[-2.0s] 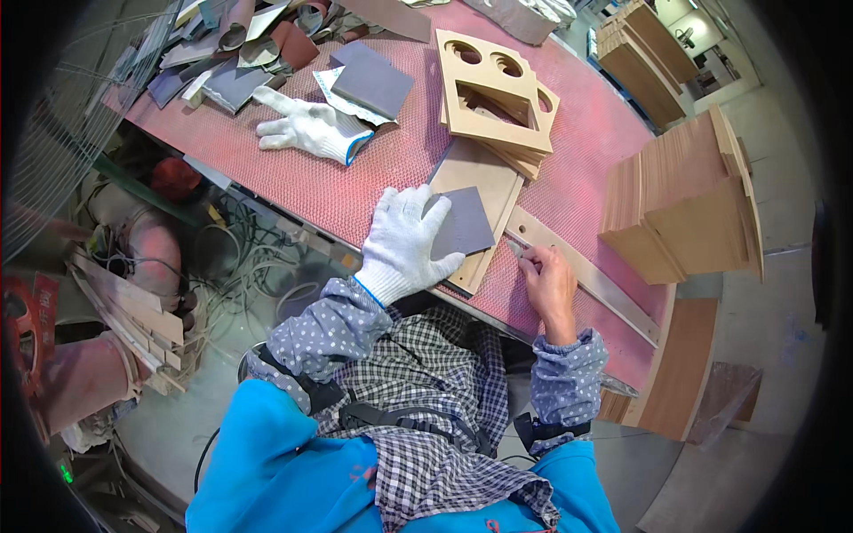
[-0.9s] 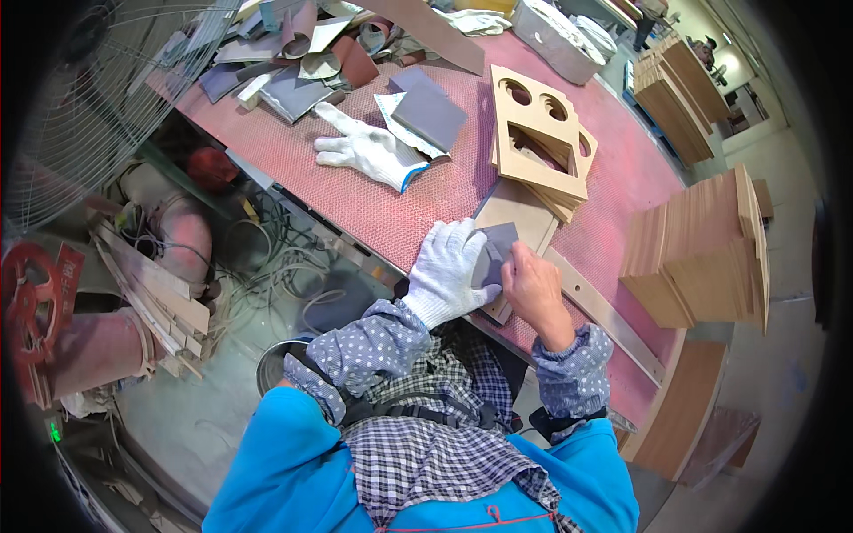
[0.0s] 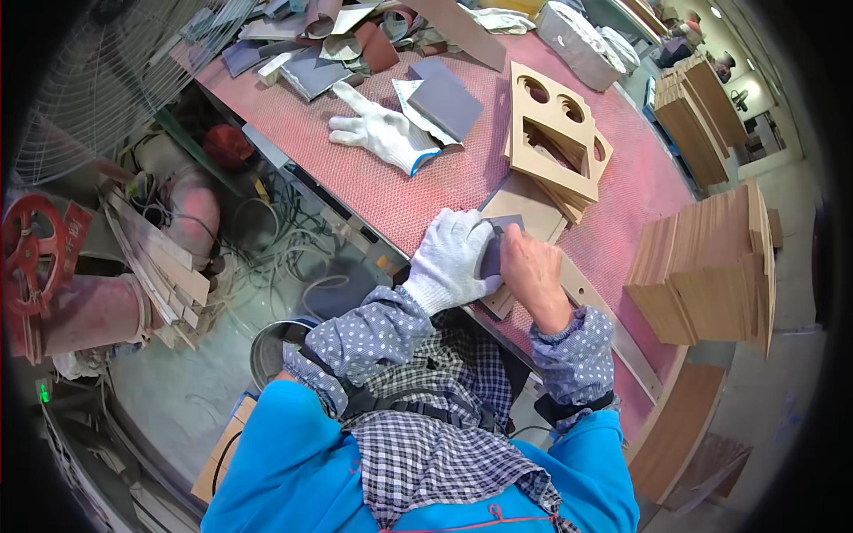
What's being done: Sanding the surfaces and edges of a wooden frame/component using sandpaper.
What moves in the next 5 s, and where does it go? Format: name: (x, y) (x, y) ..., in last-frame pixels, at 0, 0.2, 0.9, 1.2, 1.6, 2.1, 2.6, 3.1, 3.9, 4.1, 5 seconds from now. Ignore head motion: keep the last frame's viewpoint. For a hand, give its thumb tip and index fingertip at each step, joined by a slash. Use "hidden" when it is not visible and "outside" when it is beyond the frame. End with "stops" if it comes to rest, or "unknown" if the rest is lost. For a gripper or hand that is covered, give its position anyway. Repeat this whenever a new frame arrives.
larger grey sanding sponge piece: (492, 251) (491, 250) (492, 251) (494, 251) (493, 252) (490, 254) (490, 255) (483, 258) (468, 266) (466, 265) (455, 231)
narrow grey-blue sanding sponge piece: (513, 223) (506, 220) (496, 221) (492, 225) (488, 235) (491, 241) (493, 250) (504, 248) (537, 235) (534, 243) (534, 243)
thin metal cutting blade: (498, 231) (497, 231) (498, 239) (499, 242) (500, 249) (502, 260) (507, 278) (507, 283) (488, 236) (497, 236) (477, 153)
left hand: (495, 273)/(488, 233) (493, 276)/(488, 231) (493, 275)/(488, 231) (493, 274)/(487, 236) (491, 273)/(487, 232) (492, 271)/(487, 230) (491, 272)/(488, 227) (484, 281)/(486, 229) (460, 291)/(474, 245) (455, 290)/(473, 240) (459, 260)/(456, 207)
right hand: (506, 239)/(511, 243) (508, 241)/(511, 243) (507, 251)/(511, 249) (510, 257)/(513, 257) (511, 265)/(515, 265) (508, 270)/(516, 273) (512, 289)/(520, 293) (514, 295)/(521, 298) (492, 248)/(498, 253) (500, 250)/(507, 253) (478, 138)/(480, 144)

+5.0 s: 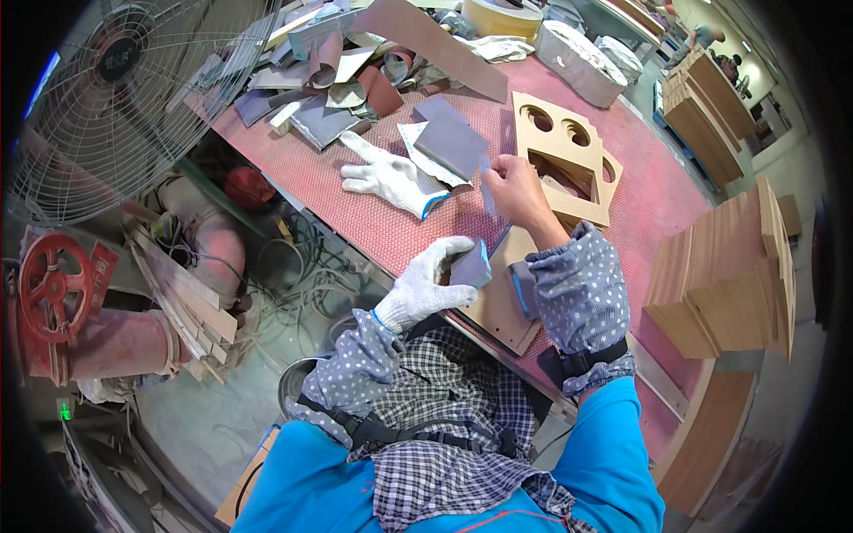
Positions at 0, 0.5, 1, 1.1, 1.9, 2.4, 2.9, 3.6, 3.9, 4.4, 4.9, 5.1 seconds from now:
larger grey sanding sponge piece: (469, 268) (470, 264) (482, 246) (487, 250) (478, 248) stops
narrow grey-blue sanding sponge piece: (524, 288) (524, 288) (539, 284) (539, 285) (519, 192) (502, 191) stops
thin metal cutting blade: (486, 189) (524, 229) (546, 240) stops
stack of wooden frames with cut-out holes: (564, 163) (564, 163) (564, 163) (564, 163) (564, 163) (564, 163) (564, 163) (550, 164) (561, 163) (633, 250) (630, 361) (617, 350)
left hand: (473, 296)/(469, 244) (472, 297)/(467, 242) (494, 278)/(477, 227) (495, 278)/(477, 226) (450, 218)/(428, 191) (394, 193)/(381, 189) (409, 192)/(393, 172) (535, 149)/(524, 152) (540, 137)/(533, 148) (585, 286)/(593, 262) (581, 372)/(605, 323) (576, 363)/(597, 309)
right hand: (487, 174)/(490, 179) (534, 233)/(530, 227) (523, 292)/(549, 268) (519, 296)/(544, 272) (514, 192)/(529, 178) (459, 272)/(466, 257) (518, 240)/(526, 222) (582, 186)/(582, 199) (590, 186)/(584, 187) (626, 337)/(672, 308) (602, 391)/(616, 378) (599, 378)/(616, 365)

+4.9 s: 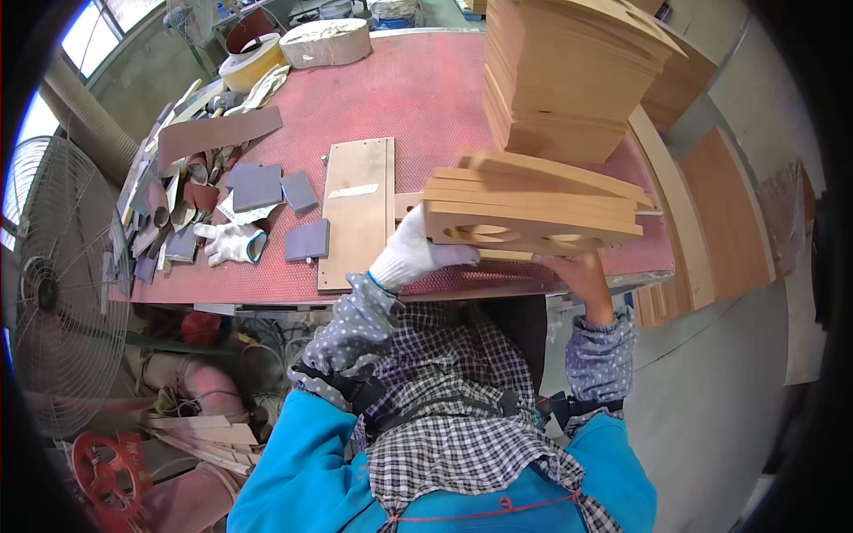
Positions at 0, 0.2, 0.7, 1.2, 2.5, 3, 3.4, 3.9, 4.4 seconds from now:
stack of wooden frames with cut-out holes: (530, 213) (514, 216) (510, 187) (460, 179) (473, 179) (476, 180) (453, 186) (482, 182) (471, 182)
left hand: (473, 262)/(462, 205) (458, 260)/(443, 202) (461, 169)/(430, 126) (389, 146)/(357, 94) (469, 169)/(443, 106) (468, 172)/(442, 101) (470, 171)/(442, 103) (475, 166)/(437, 121) (477, 168)/(445, 107)
right hand: (536, 260)/(541, 238) (523, 252)/(532, 228) (527, 245)/(531, 217) (521, 217)/(501, 196) (433, 276)/(458, 228) (436, 269)/(468, 228) (455, 290)/(461, 241) (517, 276)/(508, 231) (421, 289)/(429, 233)

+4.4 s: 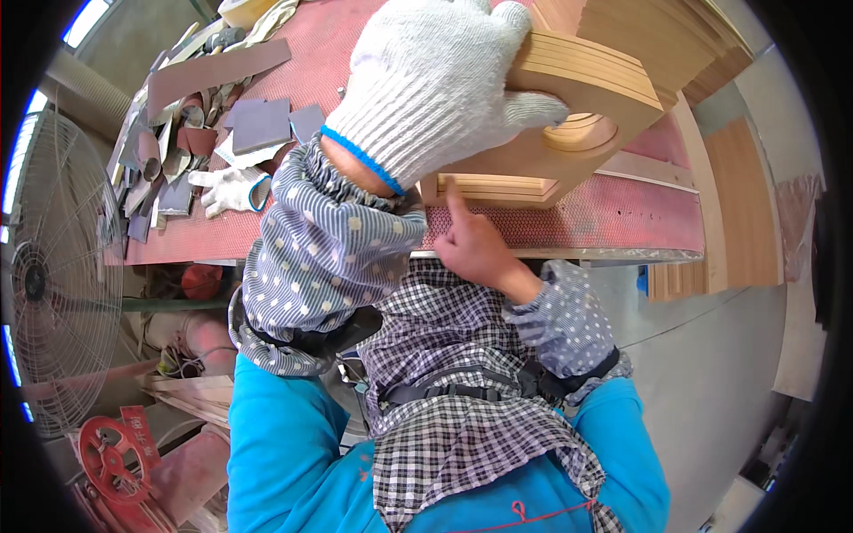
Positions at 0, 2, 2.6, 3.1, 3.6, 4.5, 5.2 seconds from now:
narrow grey-blue sanding sponge piece: (308, 123) (308, 123) (308, 123) (308, 123) (308, 123) (312, 123) (490, 215)
stack of wooden frames with cut-out holes: (536, 123) (542, 167) (573, 176) (547, 158) (542, 146) (560, 138) (551, 146)
left hand: (547, 107)/(515, 30) (486, 181)/(448, 96) (532, 191)/(528, 125) (500, 169)/(491, 107) (525, 160)/(515, 108) (546, 126)/(549, 105) (528, 153)/(518, 106)
right hand: (447, 239)/(459, 176) (594, 169)/(609, 121) (527, 248)/(558, 204) (484, 209)/(525, 155) (454, 270)/(455, 244) (317, 153)/(325, 119) (406, 280)/(391, 247)

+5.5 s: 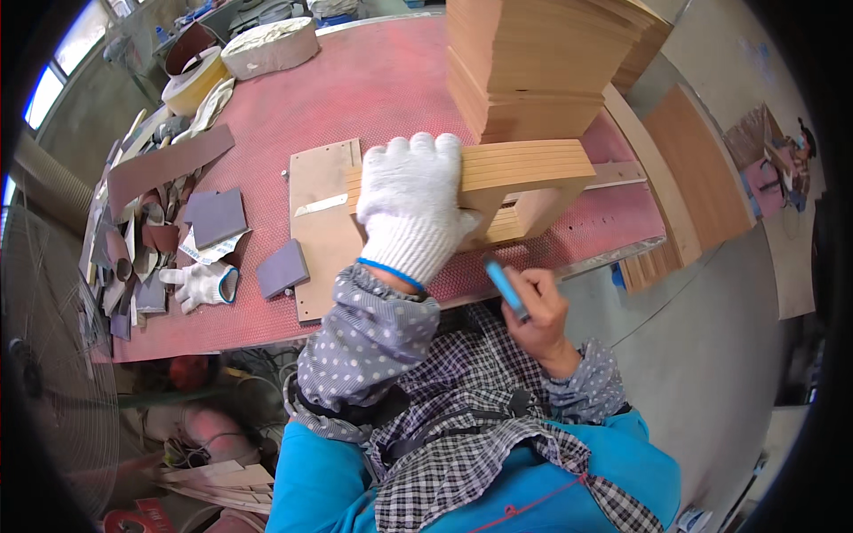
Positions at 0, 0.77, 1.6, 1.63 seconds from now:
narrow grey-blue sanding sponge piece: (507, 289) (490, 242) (487, 323) (474, 331)
stack of wooden frames with cut-out holes: (482, 191) (484, 191) (477, 200) (466, 197)
right hand: (503, 301)/(503, 270) (491, 271)/(486, 231) (499, 323)/(475, 290) (486, 327)/(465, 302)

